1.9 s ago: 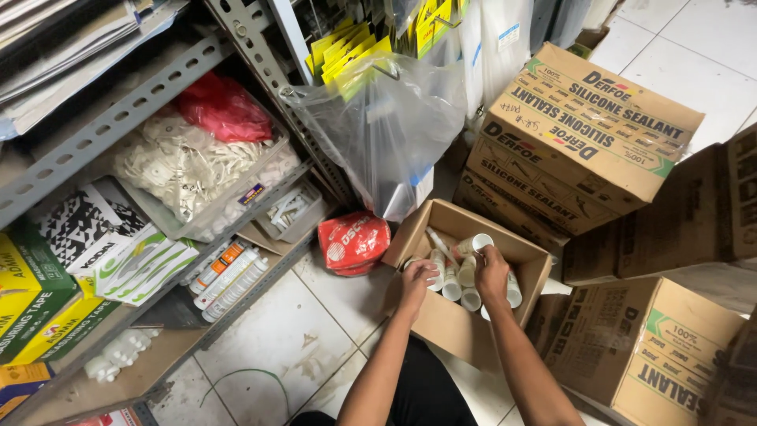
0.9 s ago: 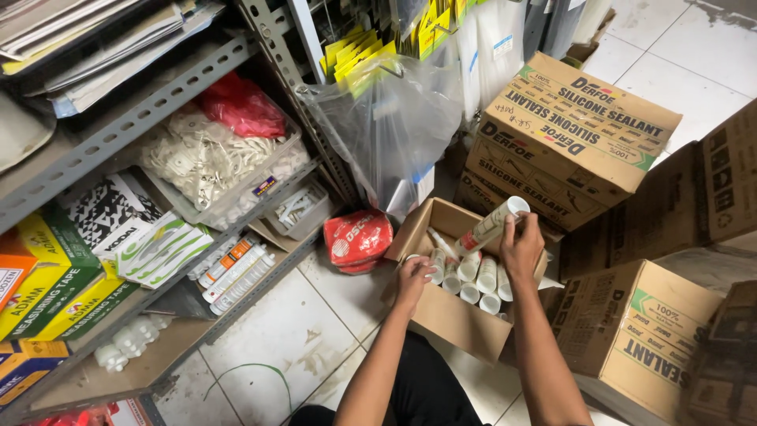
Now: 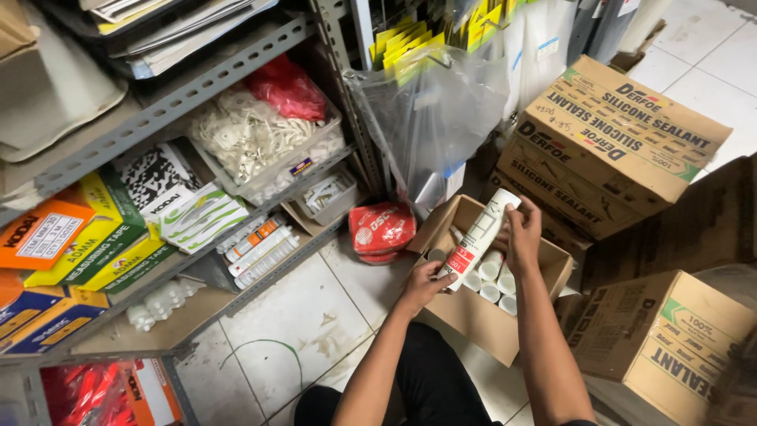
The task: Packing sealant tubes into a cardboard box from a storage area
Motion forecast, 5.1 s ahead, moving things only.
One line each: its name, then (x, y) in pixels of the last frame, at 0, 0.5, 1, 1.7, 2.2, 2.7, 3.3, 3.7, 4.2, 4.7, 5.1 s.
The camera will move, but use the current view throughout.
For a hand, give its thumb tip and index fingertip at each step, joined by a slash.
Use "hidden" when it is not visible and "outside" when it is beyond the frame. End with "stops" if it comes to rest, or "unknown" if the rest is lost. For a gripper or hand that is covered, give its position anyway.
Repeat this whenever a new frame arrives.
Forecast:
white sealant tube with red label: (478, 239) (448, 228) (417, 229) (301, 266) (230, 322) (188, 341) (175, 306) (174, 299) (172, 299) hidden hidden
left hand: (455, 276)/(449, 266) (437, 266)/(430, 261) (416, 269)/(407, 266) (320, 305)/(314, 304) (263, 354)/(258, 353) (227, 364)/(220, 363) (189, 316)/(188, 318) (174, 304)/(178, 310) (171, 305)/(170, 308) (173, 294)/(181, 290) (164, 311)/(180, 299)
right hand: (508, 205)/(517, 199) (448, 231)/(450, 225) (413, 251)/(415, 244) (305, 288)/(309, 288) (235, 347)/(243, 343) (191, 359)/(198, 350) (193, 327)/(203, 315) (200, 320)/(208, 311) (198, 317)/(207, 310) (213, 311)/(221, 304) (217, 310)/(226, 303)

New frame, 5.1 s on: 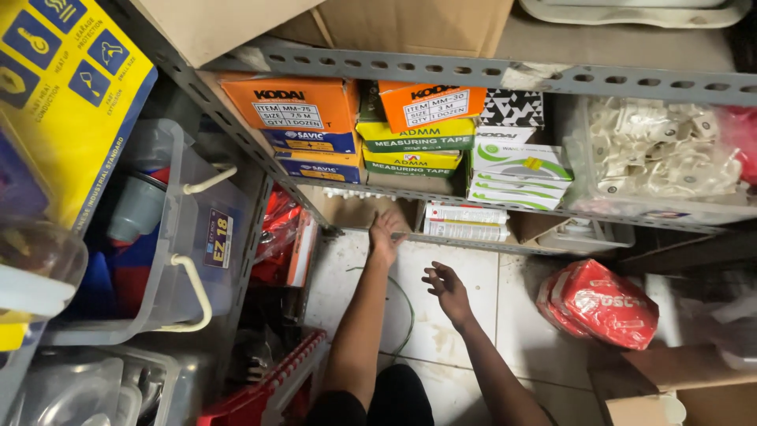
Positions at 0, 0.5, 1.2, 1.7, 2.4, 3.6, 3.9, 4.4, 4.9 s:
left hand: (374, 211)/(387, 208) (415, 286)/(425, 284) (549, 365)/(550, 361) outside outside outside outside outside outside
right hand: (430, 270)/(432, 265) (455, 300)/(455, 292) (597, 387)/(592, 372) outside outside outside outside outside outside

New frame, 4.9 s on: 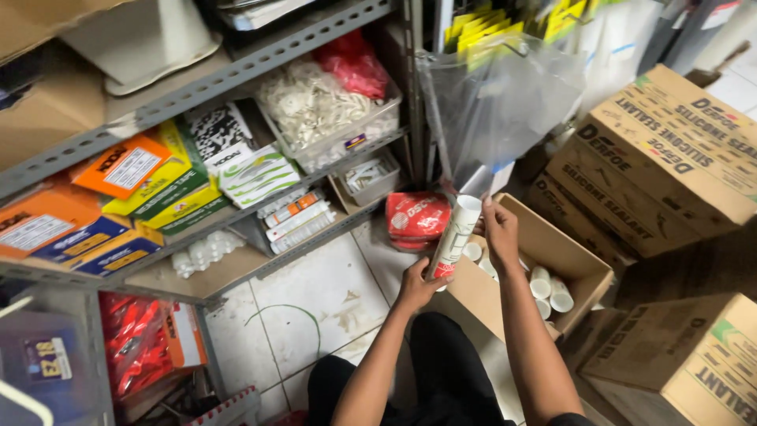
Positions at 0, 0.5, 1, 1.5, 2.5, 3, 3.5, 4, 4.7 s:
white sealant tube with red label: (454, 240) (392, 253) (312, 268) (235, 301) (200, 260) (181, 257) hidden hidden hidden
left hand: (451, 281)/(436, 274) (403, 284)/(397, 289) (328, 295)/(329, 303) (252, 310)/(260, 314) (206, 259)/(205, 265) (185, 261)/(182, 268) (173, 253)/(181, 252) (181, 281)/(192, 269) (283, 308)/(289, 300)
right hand: (483, 200)/(474, 213) (389, 244)/(395, 239) (325, 286)/(328, 277) (259, 316)/(258, 306) (211, 292)/(209, 274) (222, 292)/(219, 277) (237, 289)/(235, 275) (245, 291)/(243, 278) (300, 298)/(296, 284)

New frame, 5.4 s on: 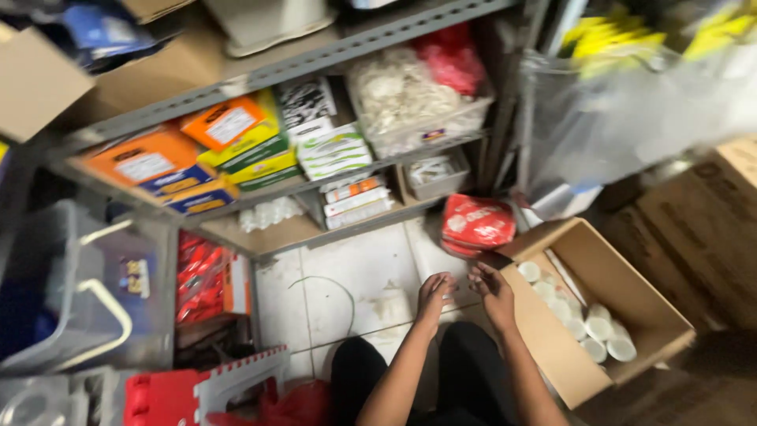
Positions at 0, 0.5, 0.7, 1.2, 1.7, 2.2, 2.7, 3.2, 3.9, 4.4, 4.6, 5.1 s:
white sealant tube with red label: (619, 342) (619, 342) (619, 342) (634, 342) (629, 339) (633, 341) (630, 339) (621, 327) (587, 301) (575, 301) (559, 303) (493, 267)
left hand: (447, 277)/(448, 274) (539, 299)/(539, 293) (557, 306)/(554, 298) (582, 311)/(581, 304) (582, 307)/(581, 301) (580, 307)/(581, 302) (576, 304)/(579, 301) (565, 303)/(569, 299) (562, 322)/(568, 289) (554, 341)/(553, 319) (559, 341)/(547, 329) (501, 295)/(492, 298)
right hand: (477, 279)/(479, 266) (588, 313)/(594, 302) (601, 329)/(609, 321) (645, 345)/(644, 349) (631, 347)/(626, 351) (625, 338)/(622, 346) (633, 343)/(624, 345) (646, 336)/(645, 325) (646, 315)/(643, 313) (643, 282)/(617, 295) (606, 281)/(593, 285) (502, 290)/(505, 283)

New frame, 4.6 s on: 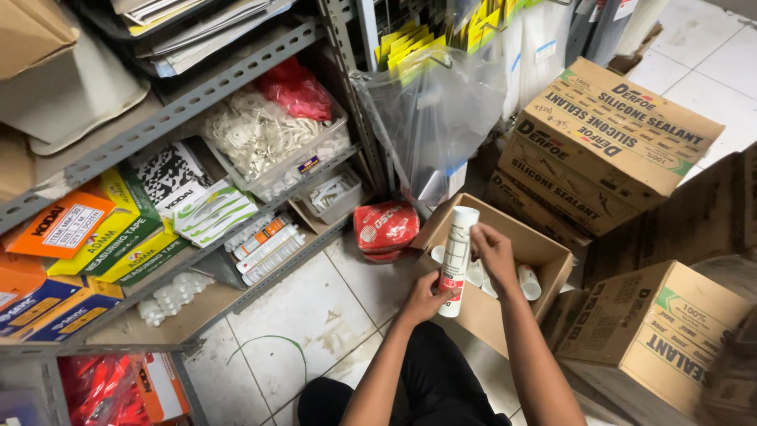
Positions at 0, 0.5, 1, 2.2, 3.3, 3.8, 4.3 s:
white sealant tube with red label: (457, 260) (394, 253) (325, 281) (164, 344) (137, 316) (140, 317) hidden
left hand: (463, 291)/(453, 285) (406, 273)/(402, 280) (341, 296)/(338, 297) (206, 356)/(189, 361) (137, 323)/(141, 324) (147, 320)/(149, 324) (145, 313)/(136, 307)
right hand: (474, 227)/(469, 234) (406, 269)/(408, 262) (345, 293)/(347, 285) (189, 350)/(193, 340) (215, 332)/(219, 322) (225, 336)/(228, 328) (236, 335)/(233, 329)

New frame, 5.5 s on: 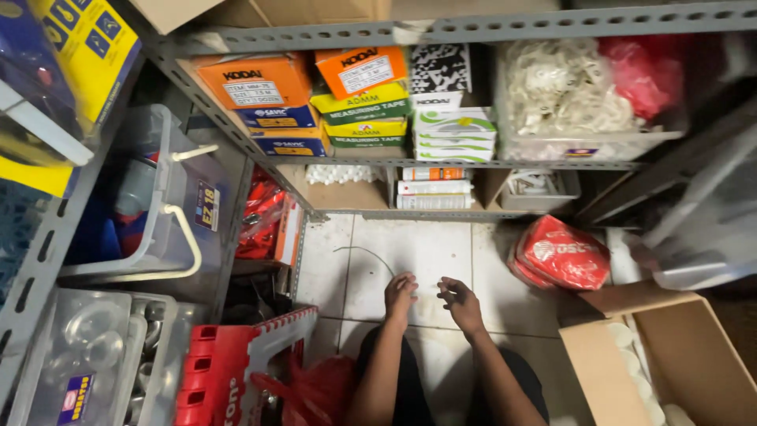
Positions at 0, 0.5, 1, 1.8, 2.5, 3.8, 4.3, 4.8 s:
left hand: (414, 281)/(410, 273) (481, 301)/(483, 292) (565, 337)/(569, 327) (657, 406)/(658, 395) (684, 421)/(688, 414) (668, 408)/(675, 402) (664, 404)/(669, 395) outside/(697, 415)
right hand: (441, 288)/(443, 280) (512, 313)/(512, 305) (608, 360)/(609, 353) outside outside outside outside outside

